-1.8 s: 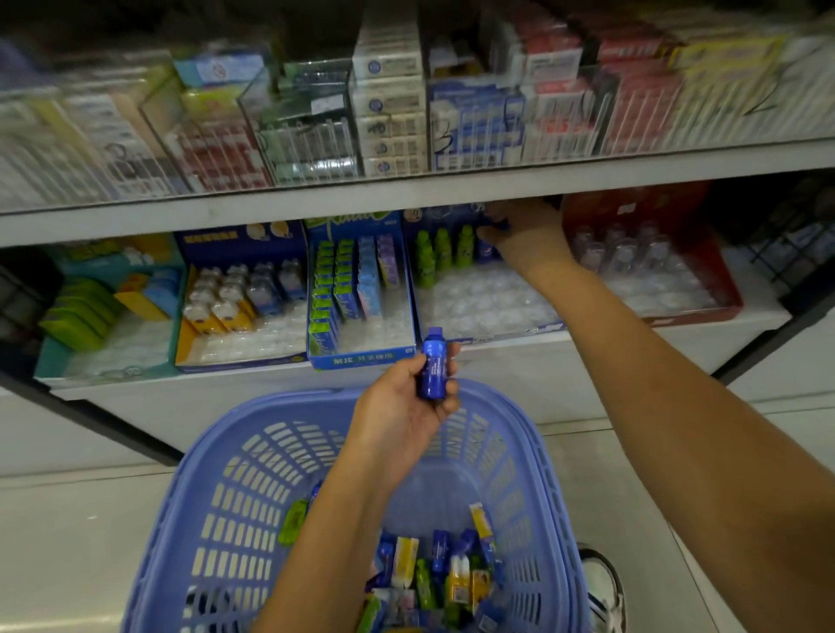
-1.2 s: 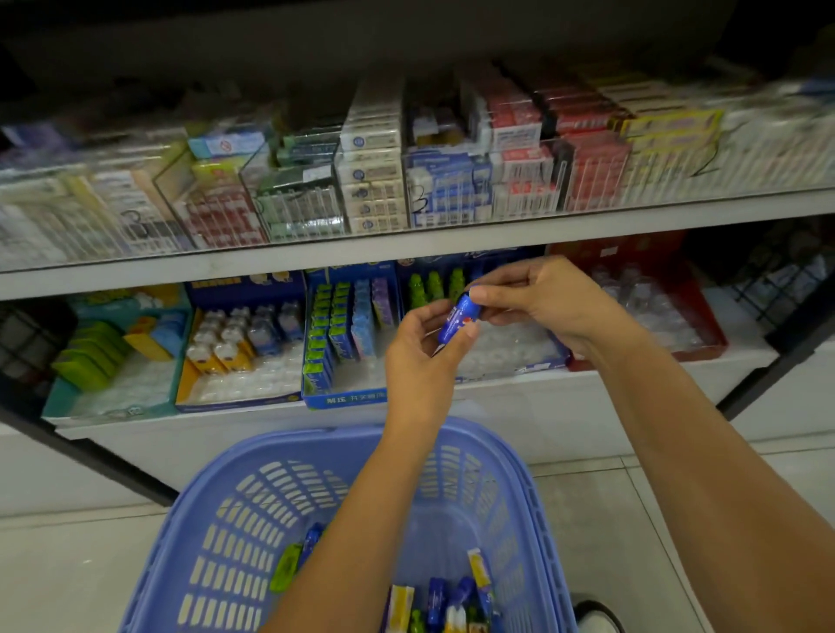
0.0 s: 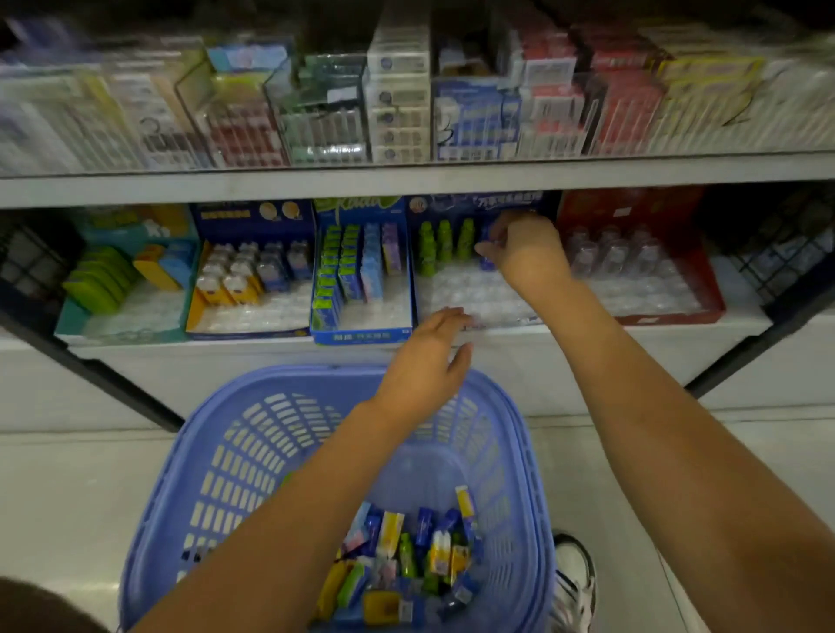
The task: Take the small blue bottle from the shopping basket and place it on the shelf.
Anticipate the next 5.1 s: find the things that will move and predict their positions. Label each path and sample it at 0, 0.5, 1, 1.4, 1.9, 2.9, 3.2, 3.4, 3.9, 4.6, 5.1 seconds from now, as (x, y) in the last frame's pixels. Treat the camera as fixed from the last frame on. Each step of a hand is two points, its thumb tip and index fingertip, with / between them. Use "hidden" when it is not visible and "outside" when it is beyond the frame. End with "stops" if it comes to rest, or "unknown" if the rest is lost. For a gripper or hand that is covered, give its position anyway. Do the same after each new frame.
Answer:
small blue bottle: (449, 521) (440, 527) (433, 533) (405, 461) (395, 400) (526, 246) (515, 244) stops
small blue bottle: (424, 527) (424, 527) (422, 526) (401, 470) (384, 412) (460, 340) (455, 345) (456, 345) (455, 346) (446, 325) (466, 280)
pink and blue eraser: hidden hidden hidden hidden hidden hidden hidden hidden hidden (427, 353) (430, 308)
left hand: (469, 341)/(470, 314) (364, 556)/(370, 521) (356, 526)/(354, 515) (362, 489)/(360, 501) (402, 399)/(407, 412) (478, 315)/(470, 323) (471, 318)/(464, 321) (471, 319)/(465, 321) (471, 319)/(464, 321) (436, 290)/(447, 312) (472, 297)/(467, 290)
right hand: (477, 246)/(495, 250) (433, 506)/(411, 495) (437, 535)/(429, 497) (404, 490)/(408, 468) (382, 440)/(400, 411) (524, 249)/(532, 223) (512, 245)/(516, 221) (512, 248)/(511, 224) (513, 253)/(515, 228) (457, 284)/(466, 273) (468, 303)/(459, 280)

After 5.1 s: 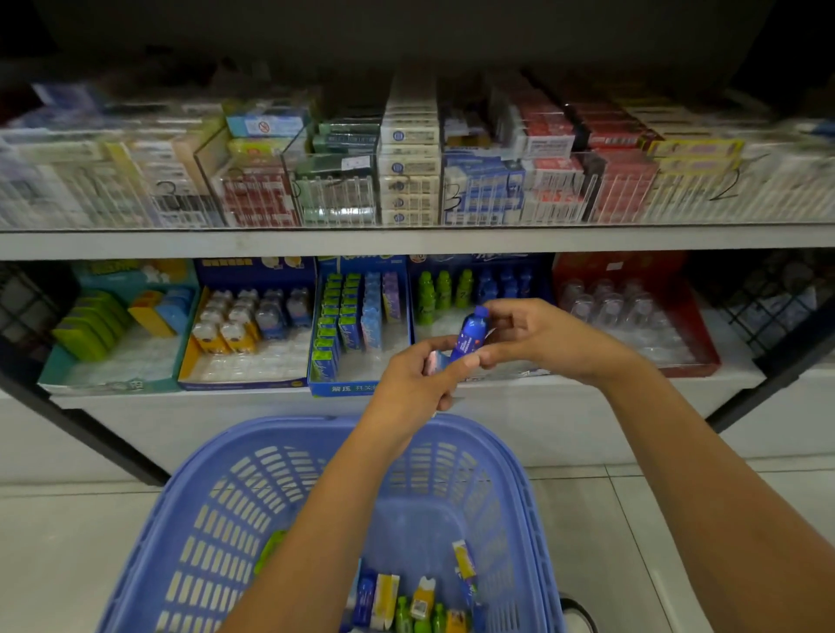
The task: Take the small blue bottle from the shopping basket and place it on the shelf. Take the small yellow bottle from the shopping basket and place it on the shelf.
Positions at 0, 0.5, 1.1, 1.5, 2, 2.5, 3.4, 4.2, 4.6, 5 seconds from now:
small blue bottle: (468, 337) (487, 327) (533, 293) (529, 296) stops
pink and blue eraser: (432, 363) (457, 335) (460, 359) (458, 361) (416, 377) (376, 357) (371, 330) (369, 342) stops
small yellow bottle with white cap: (423, 598) (423, 598) (423, 598) (423, 598) (423, 598) (423, 598) (423, 598) (423, 598) (424, 586) (426, 575)
purple and yellow eraser: (391, 600) (391, 600) (391, 600) (391, 600) (391, 600) (391, 600) (391, 600) (391, 600) (391, 600) (399, 583)
purple and yellow eraser: (380, 600) (380, 600) (380, 600) (380, 600) (380, 600) (380, 600) (380, 600) (380, 600) (380, 600) (384, 572)
left hand: (474, 353)/(468, 345) (503, 339)/(482, 330) (467, 356)/(480, 357) (468, 356)/(482, 362) (416, 354)/(433, 341) (352, 351)/(378, 354) (389, 405)/(376, 360) (366, 463)/(374, 460) (350, 607)/(349, 592) (376, 583)/(374, 560)
right hand: (470, 360)/(461, 336) (495, 316)/(494, 304) (533, 295)/(534, 275) (525, 299)/(525, 276) (471, 314)/(482, 320) (375, 366)/(371, 361) (375, 329)/(374, 312) (374, 446)/(384, 438) (378, 585)/(434, 533) (397, 578)/(409, 579)

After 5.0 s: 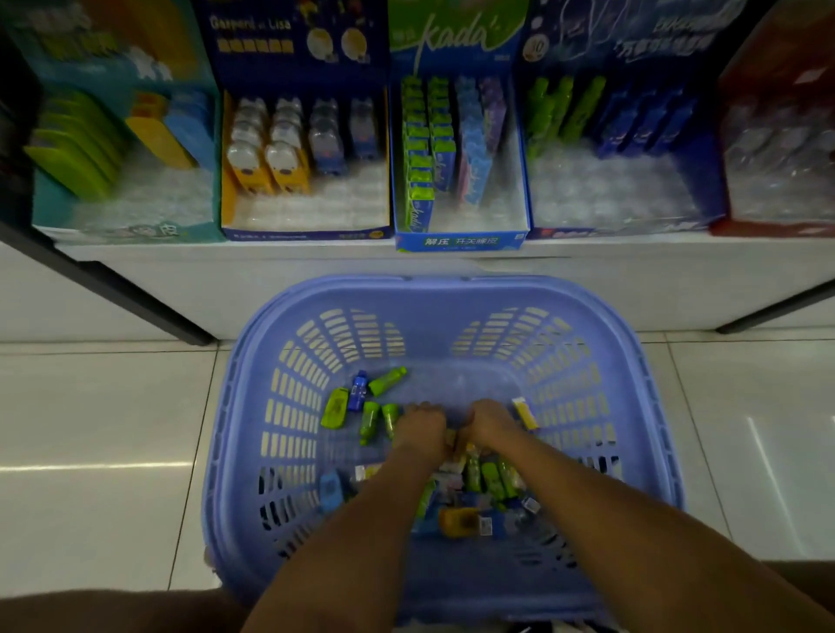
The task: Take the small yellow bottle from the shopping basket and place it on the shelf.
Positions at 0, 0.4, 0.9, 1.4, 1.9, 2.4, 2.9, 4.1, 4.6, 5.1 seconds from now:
small yellow bottle with white cap: (495, 429) (498, 420) (539, 377) (494, 308) (307, 189) (232, 179) (222, 198) (243, 183) stops
purple and yellow eraser: (469, 437) (479, 422) (507, 373) (442, 328) (170, 290) (161, 293) (179, 281) (166, 275) (353, 262) (534, 129)
purple and yellow eraser: (457, 430) (467, 405) (481, 370) (420, 322) (236, 311) (214, 300) (235, 292) (232, 273) (336, 263) (413, 267)
left hand: (442, 434)/(435, 415) (457, 437)/(435, 403) (486, 350)/(501, 367) (468, 313)/(479, 321) (219, 247)/(242, 256) (191, 266)/(221, 265) (213, 256)/(239, 253) (208, 262)/(230, 251) (375, 262)/(371, 243) (399, 244)/(445, 259)
right hand: (460, 430)/(470, 430) (474, 406)/(481, 394) (515, 359)/(516, 345) (492, 271)/(486, 264) (308, 196)/(315, 168) (240, 184)/(240, 165) (228, 213)/(221, 187) (227, 173)/(216, 151) (342, 226)/(352, 229) (551, 122)/(550, 99)

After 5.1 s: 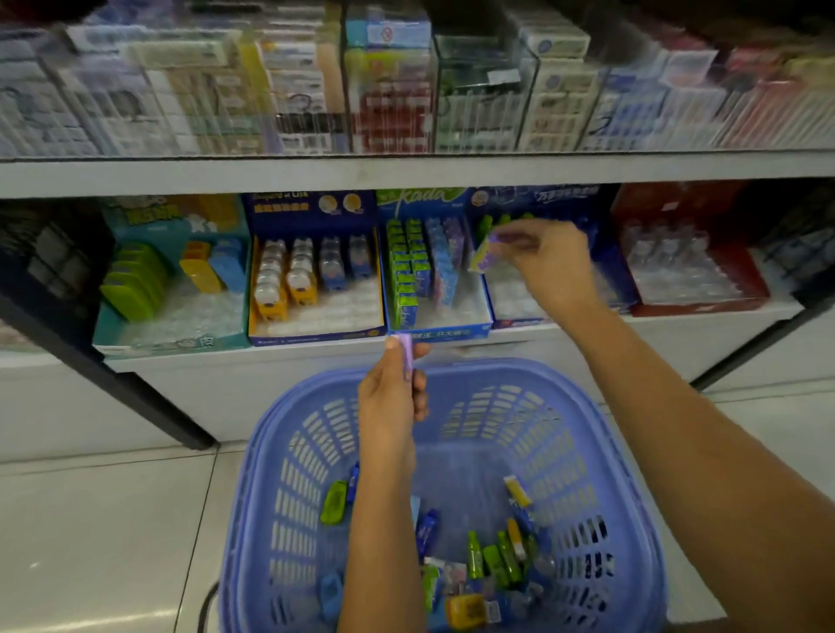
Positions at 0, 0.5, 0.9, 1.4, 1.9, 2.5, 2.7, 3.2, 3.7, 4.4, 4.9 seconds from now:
purple and yellow eraser: (484, 253) (459, 248) stops
purple and yellow eraser: (404, 356) (420, 352) (421, 351) (459, 306) (462, 262) stops
purple and yellow eraser: (517, 491) (517, 491) (517, 491) (517, 491) (517, 491) (517, 491) (517, 491) (521, 496) (526, 501) (466, 455) (485, 392)
small yellow bottle with white cap: (515, 539) (515, 539) (515, 539) (515, 539) (515, 539) (515, 539) (515, 539) hidden hidden (449, 443) (431, 395)
left hand: (393, 339)/(430, 348) (406, 333)/(446, 342) (415, 348)/(449, 336) (444, 321)/(455, 323) (475, 335)/(457, 295) (477, 346)/(463, 307) (449, 363)/(454, 365) (420, 542)/(407, 530) (435, 524)/(420, 515) (462, 437)/(481, 453) (451, 380)/(470, 411)
right hand: (496, 248)/(492, 233) (460, 240)/(461, 228) (461, 255)/(458, 246) (464, 310)/(460, 285) (465, 260)/(464, 250) (471, 268)/(468, 262) (479, 370)/(490, 378) (504, 517)/(510, 478) (508, 523)/(509, 484) (451, 467)/(445, 444) (485, 387)/(470, 394)

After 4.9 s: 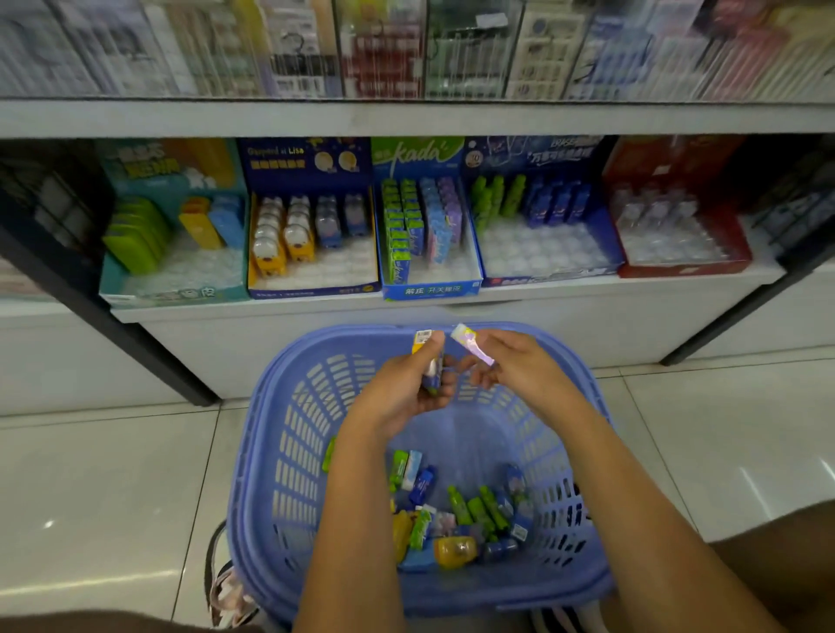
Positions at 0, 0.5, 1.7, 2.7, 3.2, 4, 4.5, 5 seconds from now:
purple and yellow eraser: (474, 345) (499, 212) (447, 228) hidden hidden hidden hidden (458, 231)
blue and green eraser: (433, 375) (417, 321) (405, 307) (444, 238) (433, 217) (418, 241) stops
small yellow bottle with white cap: (423, 348) (397, 297) (383, 288) (386, 295) (371, 296) (356, 297) (352, 296) (332, 297)
left hand: (442, 331)/(459, 361) (409, 281)/(440, 305) (395, 268)/(431, 291) (394, 276)/(421, 282) (371, 275)/(403, 281) (355, 279)/(385, 281) (333, 283)/(378, 279) (307, 285)/(347, 292)
right hand: (474, 340)/(460, 346) (512, 210)/(516, 200) (443, 237)/(436, 222) (447, 233)/(439, 222) (426, 218)/(433, 196) (416, 233)/(419, 215) (417, 238)/(422, 229) (343, 335)/(317, 287)

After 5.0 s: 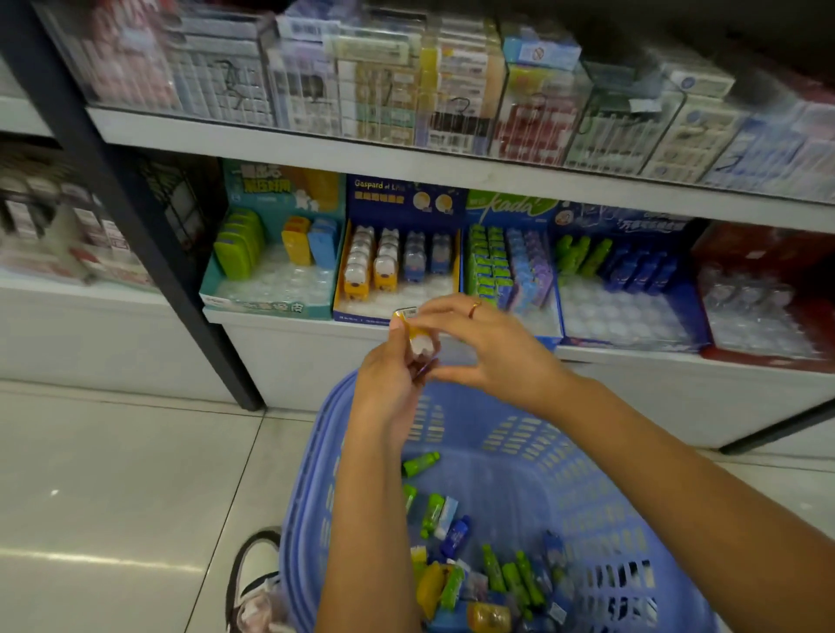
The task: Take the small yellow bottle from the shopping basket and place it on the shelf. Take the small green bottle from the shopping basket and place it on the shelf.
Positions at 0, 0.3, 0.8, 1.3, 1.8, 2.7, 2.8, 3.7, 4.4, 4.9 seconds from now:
small yellow bottle with white cap: (414, 332) (400, 294) (386, 285) stops
small green bottle: (420, 463) (420, 463) (420, 463) (420, 463) (420, 463) (466, 458) (497, 452) (619, 362) (626, 274) (585, 265)
pair of small green bottles: (420, 509) (420, 509) (420, 509) (420, 509) (436, 510) (429, 487) (442, 477) (591, 358) (586, 343) (578, 341)
left hand: (396, 317)/(433, 330) (382, 293)/(416, 308) (408, 341)/(399, 303) (409, 334)/(409, 313) (433, 494)/(415, 494) (439, 498)/(432, 509) (456, 482)/(450, 496) (600, 372)/(594, 361) (589, 338)/(592, 337) (570, 336)/(590, 327)
right hand: (426, 373)/(409, 321) (405, 301)/(399, 277) (379, 281)/(386, 271) (388, 283)/(380, 260) (477, 476)/(462, 459) (471, 459)/(476, 471) (506, 450)/(505, 455) (647, 342)/(631, 356) (634, 278)/(633, 252) (601, 259)/(593, 253)

